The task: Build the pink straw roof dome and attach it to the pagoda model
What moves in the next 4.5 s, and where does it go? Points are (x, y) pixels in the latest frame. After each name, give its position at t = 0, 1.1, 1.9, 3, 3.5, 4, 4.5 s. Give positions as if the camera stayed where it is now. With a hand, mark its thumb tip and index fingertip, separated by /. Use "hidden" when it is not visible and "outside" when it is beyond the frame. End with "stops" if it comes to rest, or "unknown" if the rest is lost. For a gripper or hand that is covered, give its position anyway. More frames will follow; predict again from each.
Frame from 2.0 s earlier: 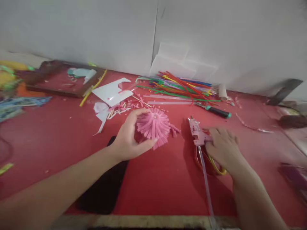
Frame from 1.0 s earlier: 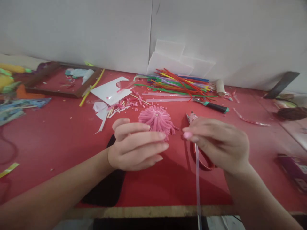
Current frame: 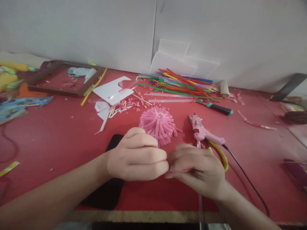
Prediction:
short pink straw piece: (168, 170) (174, 137) (165, 134) (168, 135) stops
left hand: (164, 165)/(161, 167) (167, 146)/(155, 109) (166, 144)/(158, 112) (166, 143)/(166, 129) (166, 143)/(166, 128) (166, 144)/(167, 129) (164, 141)/(167, 132)
right hand: (169, 175)/(170, 178) (185, 145)/(182, 141) (177, 142)/(168, 143) (177, 140)/(168, 142) (177, 140)/(169, 143) (177, 139)/(168, 142) (175, 139)/(170, 139)

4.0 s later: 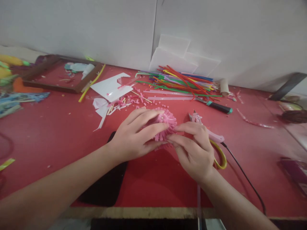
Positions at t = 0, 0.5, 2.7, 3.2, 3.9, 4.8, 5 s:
pink hot glue gun: (200, 124) (200, 124) hidden (206, 150) (206, 151) (206, 154) (209, 156)
left hand: (165, 141)/(167, 127) (163, 138)/(167, 129) (162, 143)/(159, 116) (163, 145)/(157, 115) (165, 148)/(159, 114) stops

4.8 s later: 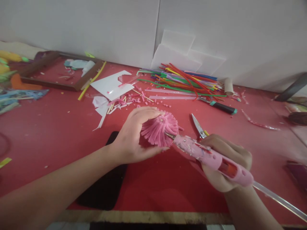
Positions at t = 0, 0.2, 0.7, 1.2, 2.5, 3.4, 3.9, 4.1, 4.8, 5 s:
pink hot glue gun: (211, 158) (214, 160) (221, 171) (198, 130) (194, 131) stops
short pink straw piece: hidden hidden hidden (177, 131) (169, 150) (168, 165) (179, 144) (176, 136) (170, 132) (170, 132)
left hand: (167, 150)/(162, 115) (166, 151)/(163, 115) (167, 157)/(160, 115) unknown
right hand: (205, 155)/(201, 155) (207, 158)/(204, 157) (213, 164)/(209, 162) (208, 137)/(201, 128) (179, 150)/(175, 154) (180, 166)/(178, 172) (189, 153)/(189, 157) (184, 147)/(185, 150) (179, 144)/(172, 148) (180, 143)/(172, 146)

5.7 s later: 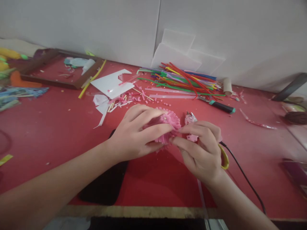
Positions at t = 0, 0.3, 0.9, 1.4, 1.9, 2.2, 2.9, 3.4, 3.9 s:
pink straw pagoda model with domed roof: (163, 127) (163, 126) (163, 126) (163, 127) (165, 132) (165, 132) (164, 133) (164, 133) (164, 136)
left hand: (165, 140)/(169, 129) (165, 139)/(169, 129) (165, 139)/(169, 128) (167, 142)/(169, 128) (148, 127)/(148, 125) (143, 107)/(143, 112) (159, 129)/(167, 106) (161, 130)/(170, 113) (163, 132)/(173, 119)
right hand: (183, 137)/(172, 141) (180, 140)/(172, 141) (179, 137)/(171, 137) (179, 138)/(173, 139) (190, 133)/(189, 126) (189, 132)/(187, 129) (180, 144)/(172, 135) (176, 143)/(168, 135) (193, 138)/(186, 125)

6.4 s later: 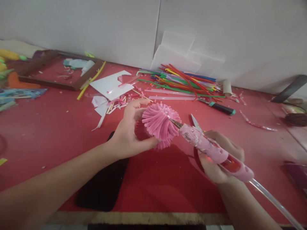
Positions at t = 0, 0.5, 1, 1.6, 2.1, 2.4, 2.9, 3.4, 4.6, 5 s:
pink straw pagoda model with domed roof: (161, 124) (160, 119) (157, 117) (154, 114) (160, 123) (160, 122) (164, 128) stops
pink hot glue gun: (212, 150) (212, 153) (213, 155) (209, 133) (195, 131) (192, 128) stops
short pink straw piece: hidden hidden hidden (177, 132) (177, 132) (177, 132) (183, 135) (176, 154) (170, 164) (171, 162)
left hand: (158, 140)/(153, 105) (159, 137)/(151, 104) (158, 135)/(148, 102) (158, 131)/(140, 93) (161, 142)/(151, 100) (161, 161)/(149, 100) (163, 159)/(151, 103) (164, 151)/(169, 151) (158, 146)/(165, 161) (157, 141)/(163, 154)
right hand: (201, 151)/(202, 149) (203, 153)/(205, 154) (205, 155)/(208, 156) (204, 140)/(204, 132) (212, 136)/(201, 124) (177, 135)/(178, 127) (187, 127)/(183, 128) (187, 149)/(182, 153) (178, 161)/(176, 167) (184, 161)/(176, 168)

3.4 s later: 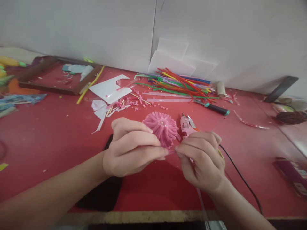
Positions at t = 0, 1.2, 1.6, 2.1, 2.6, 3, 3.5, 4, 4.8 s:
short pink straw piece: (171, 151) (166, 161) (167, 159) (168, 157) (173, 136) (171, 132) (168, 132) stops
left hand: (161, 150)/(165, 150) (155, 146)/(162, 159) (155, 141)/(160, 153) (157, 141)/(160, 140) (161, 143)/(154, 112) stops
right hand: (183, 148)/(177, 152) (174, 159)/(172, 165) (179, 159)/(173, 166) (184, 156)/(179, 162) (182, 143)/(181, 146) (182, 141)/(175, 143) (179, 140)/(171, 142) (178, 139)/(170, 142) (175, 141)/(171, 140)

